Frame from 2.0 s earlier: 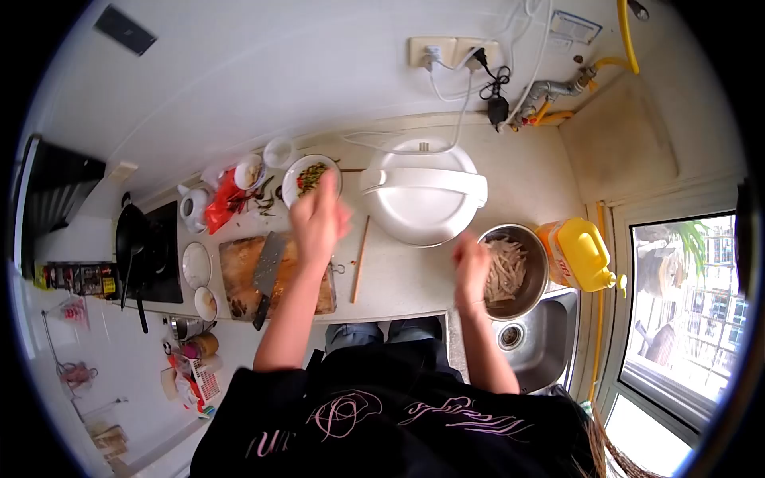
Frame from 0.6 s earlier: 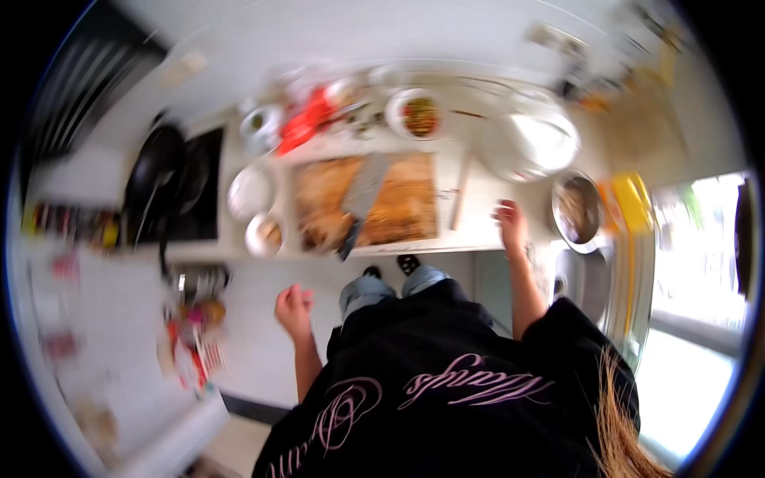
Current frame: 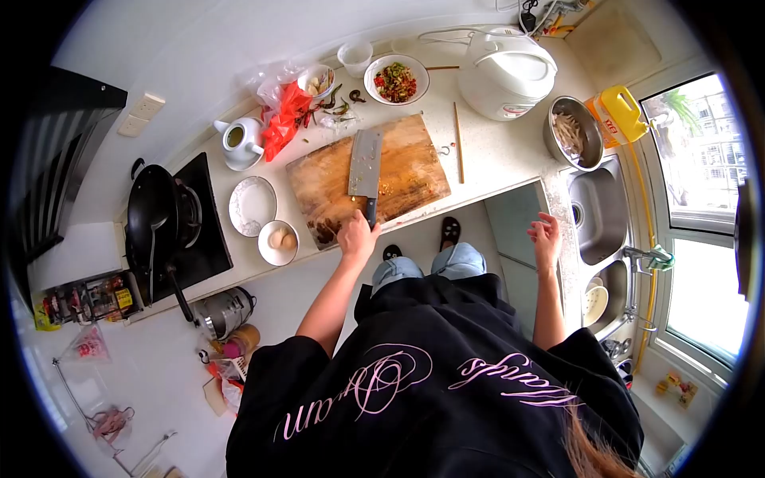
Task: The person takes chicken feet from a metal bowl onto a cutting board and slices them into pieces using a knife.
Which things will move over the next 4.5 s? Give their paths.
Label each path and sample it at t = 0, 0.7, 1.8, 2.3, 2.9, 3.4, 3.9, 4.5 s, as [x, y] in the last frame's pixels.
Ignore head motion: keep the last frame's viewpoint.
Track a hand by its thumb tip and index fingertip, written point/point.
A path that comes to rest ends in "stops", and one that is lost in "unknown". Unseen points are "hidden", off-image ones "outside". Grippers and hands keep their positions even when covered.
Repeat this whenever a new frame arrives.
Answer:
cleaver with black handle: [366, 172] [544, 153] [611, 157] [585, 143] [568, 142] [497, 116] [408, 155] [407, 159]
metal bowl of chicken feet: [574, 133] [574, 133] [503, 158] [488, 154] stops
pale chicken foot: hidden hidden hidden hidden hidden [426, 130] [403, 157] [402, 155]
left hand: [379, 223]/[360, 221] [549, 181]/[543, 194] [474, 175]/[471, 185] [471, 137]/[468, 135] [475, 142]/[471, 137] [417, 130]/[418, 135] [392, 158]/[387, 161] [393, 165]/[395, 162]
right hand: [538, 223]/[539, 215] [572, 190]/[571, 192] [604, 189]/[603, 196] [567, 181]/[567, 187] [553, 184]/[554, 194] [509, 155]/[514, 164] [431, 173]/[443, 187] [429, 176]/[446, 191]

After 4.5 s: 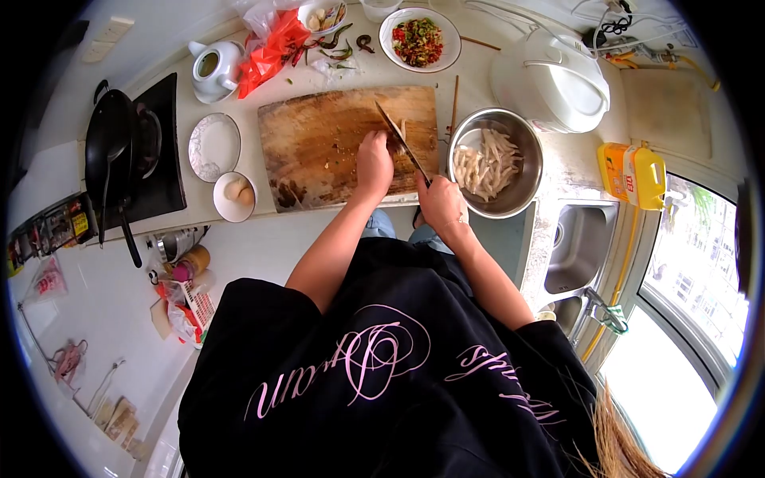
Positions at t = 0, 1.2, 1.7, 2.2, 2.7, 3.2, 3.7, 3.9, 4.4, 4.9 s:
cleaver with black handle: [402, 141] [395, 125] [395, 126] [396, 122] [397, 129] [403, 134] [539, 170] [565, 197] [563, 207] [502, 158]
pale chicken foot: [397, 136] [405, 129] [399, 131] [398, 126] [399, 128] [399, 133] [415, 133] [425, 122] stops
pale chicken foot: hidden hidden hidden hidden hidden hidden hidden hidden [489, 147] [395, 108]
left hand: [383, 144]/[386, 139] [390, 140]/[389, 137] [386, 141]/[387, 139] [388, 142]/[388, 138] [383, 140]/[381, 132] [381, 141]/[385, 135] [402, 122]/[406, 117] [472, 152]/[478, 149] [482, 146]/[477, 147] [389, 110]/[387, 108]
right hand: [420, 174]/[434, 194] [413, 172]/[416, 176] [410, 172]/[412, 182] [409, 171]/[412, 177] [413, 175]/[419, 184] [411, 176]/[427, 194] [518, 203]/[509, 225] [541, 220]/[533, 244] [539, 234]/[533, 258] [492, 202]/[492, 230]

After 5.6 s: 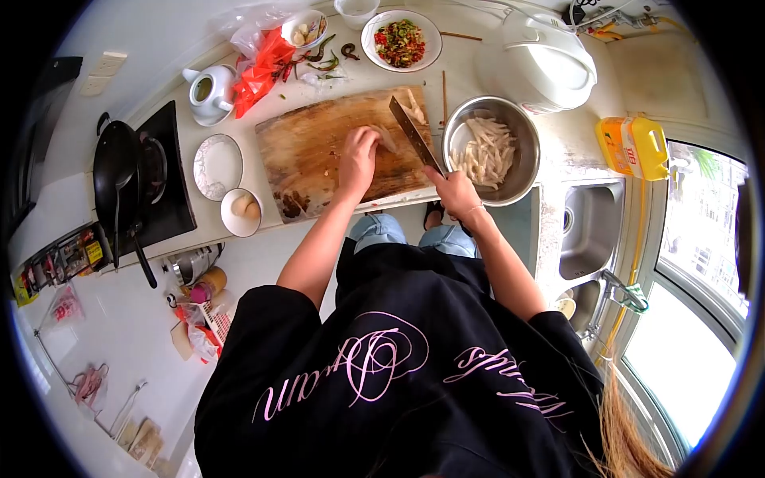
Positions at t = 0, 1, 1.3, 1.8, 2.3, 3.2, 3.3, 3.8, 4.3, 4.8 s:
cleaver with black handle: [414, 134] [404, 153] [404, 162] [402, 149] [406, 154] [399, 153] [403, 152] [428, 133] [413, 148] [403, 146]
left hand: [374, 144]/[376, 136] [391, 146]/[387, 149] [392, 142]/[387, 147] [394, 137]/[387, 141] [391, 146]/[386, 146] [390, 140]/[384, 143] [390, 143]/[386, 143] [391, 129]/[385, 131] [359, 155]/[361, 151] [392, 140]/[385, 142]
right hand: [427, 169]/[444, 194] [415, 187]/[430, 211] [417, 192]/[428, 207] [431, 189]/[434, 192] [433, 194]/[444, 202] [431, 186]/[432, 193] [427, 183]/[434, 193] [439, 172]/[453, 193] [427, 187]/[439, 205] [414, 180]/[429, 203]

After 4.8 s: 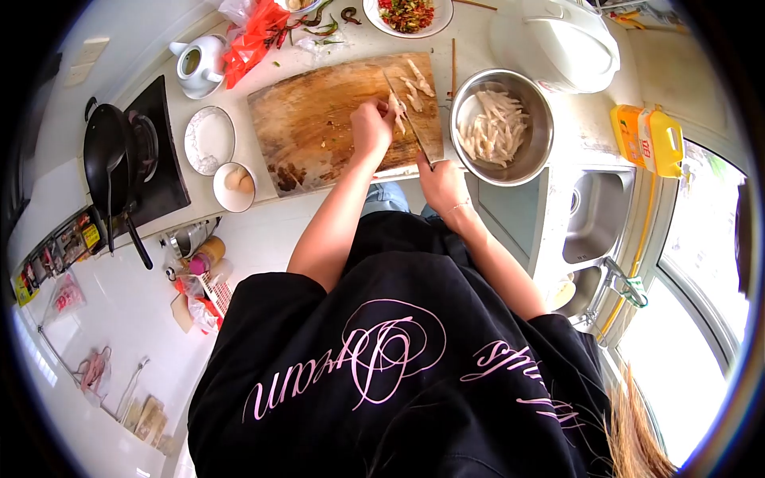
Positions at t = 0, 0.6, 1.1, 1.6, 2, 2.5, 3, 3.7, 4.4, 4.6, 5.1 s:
cleaver with black handle: [408, 118] [407, 113] [392, 100] [389, 111] [386, 108] [375, 86] [388, 103] [409, 99] [377, 100] stops
pale chicken foot: [397, 112] [395, 101] [395, 97] [381, 86] [382, 87] [381, 78] [387, 89] [376, 90] [376, 112] [403, 122] [433, 142]
left hand: [395, 110]/[388, 112] [396, 104]/[391, 107] [386, 100]/[383, 102] [371, 91]/[370, 92] [365, 90]/[364, 91] [370, 80]/[368, 81] [372, 95]/[370, 95] [371, 94]/[364, 92] [370, 127]/[369, 120] [394, 131]/[395, 124] [414, 146]/[420, 151]
right hand: [418, 156]/[433, 179] [416, 154]/[423, 174] [409, 144]/[410, 149] [397, 149]/[400, 163] [398, 153]/[403, 155] [393, 130]/[395, 135] [408, 154]/[410, 158] [414, 142]/[426, 169] [390, 131]/[391, 124] [413, 134]/[409, 137] [455, 147]/[438, 164]

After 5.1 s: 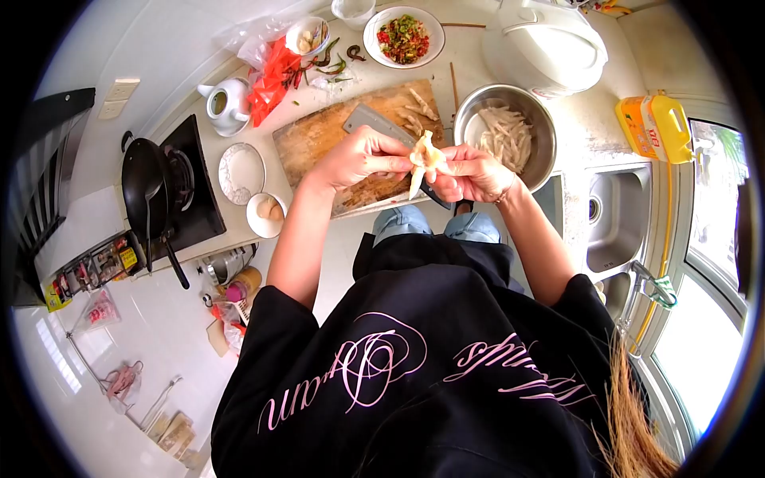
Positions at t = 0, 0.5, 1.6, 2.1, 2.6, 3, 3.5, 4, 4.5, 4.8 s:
pale chicken foot: [424, 159] [414, 156] [420, 148] [417, 136] [419, 130] [423, 144] [425, 138] [423, 143] [390, 135] [388, 116]
left hand: [408, 165]/[415, 169] [410, 160]/[402, 156] [415, 144]/[417, 133] [416, 132]/[418, 135] [418, 132]/[421, 138] [422, 141]/[421, 146] [424, 139]/[425, 147] [421, 147]/[422, 159] [382, 136]/[391, 144] [382, 112]/[392, 108]
right hand: [442, 161]/[430, 177] [420, 158]/[425, 165] [426, 145]/[427, 152] [426, 139]/[430, 134] [429, 148]/[432, 137] [430, 148]/[439, 143] [431, 149]/[430, 147] [432, 146]/[430, 160] [441, 133]/[439, 154] [439, 106]/[409, 116]

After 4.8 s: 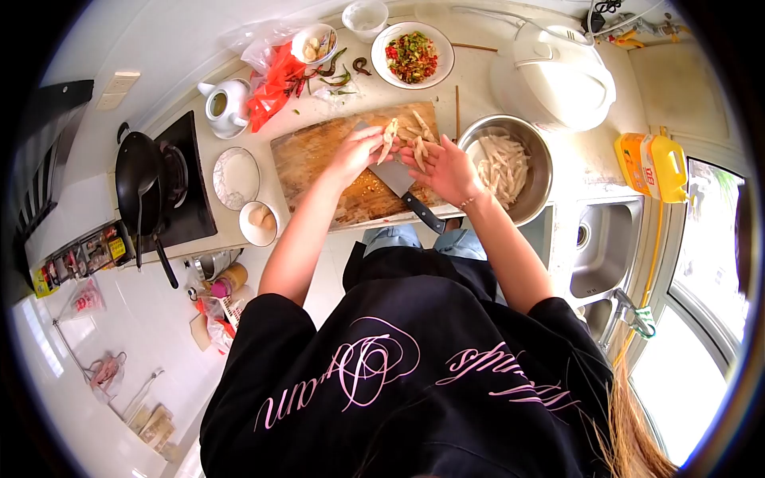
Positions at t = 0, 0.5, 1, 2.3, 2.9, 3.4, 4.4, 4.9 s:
cleaver with black handle: [391, 174] [391, 174] [391, 174] [363, 176] [350, 203] [391, 202] [366, 199] [355, 212]
pale chicken foot: [390, 140] [406, 138] stops
pale chicken foot: hidden hidden hidden [317, 155] [376, 165] [395, 168] [376, 172] [373, 168]
left hand: [384, 135]/[394, 130] [394, 147]/[396, 137] [429, 166]/[430, 153] [321, 164]/[317, 166] [383, 176]/[367, 175] [402, 177]/[391, 165] [371, 174]/[371, 171] [366, 176]/[370, 168]
right hand: [442, 135]/[411, 142] [447, 158]/[433, 159] [487, 159]/[488, 147] [406, 207]/[414, 191] [409, 196]/[427, 194] [419, 199]/[430, 201] [403, 205]/[416, 213] [400, 209]/[416, 212]

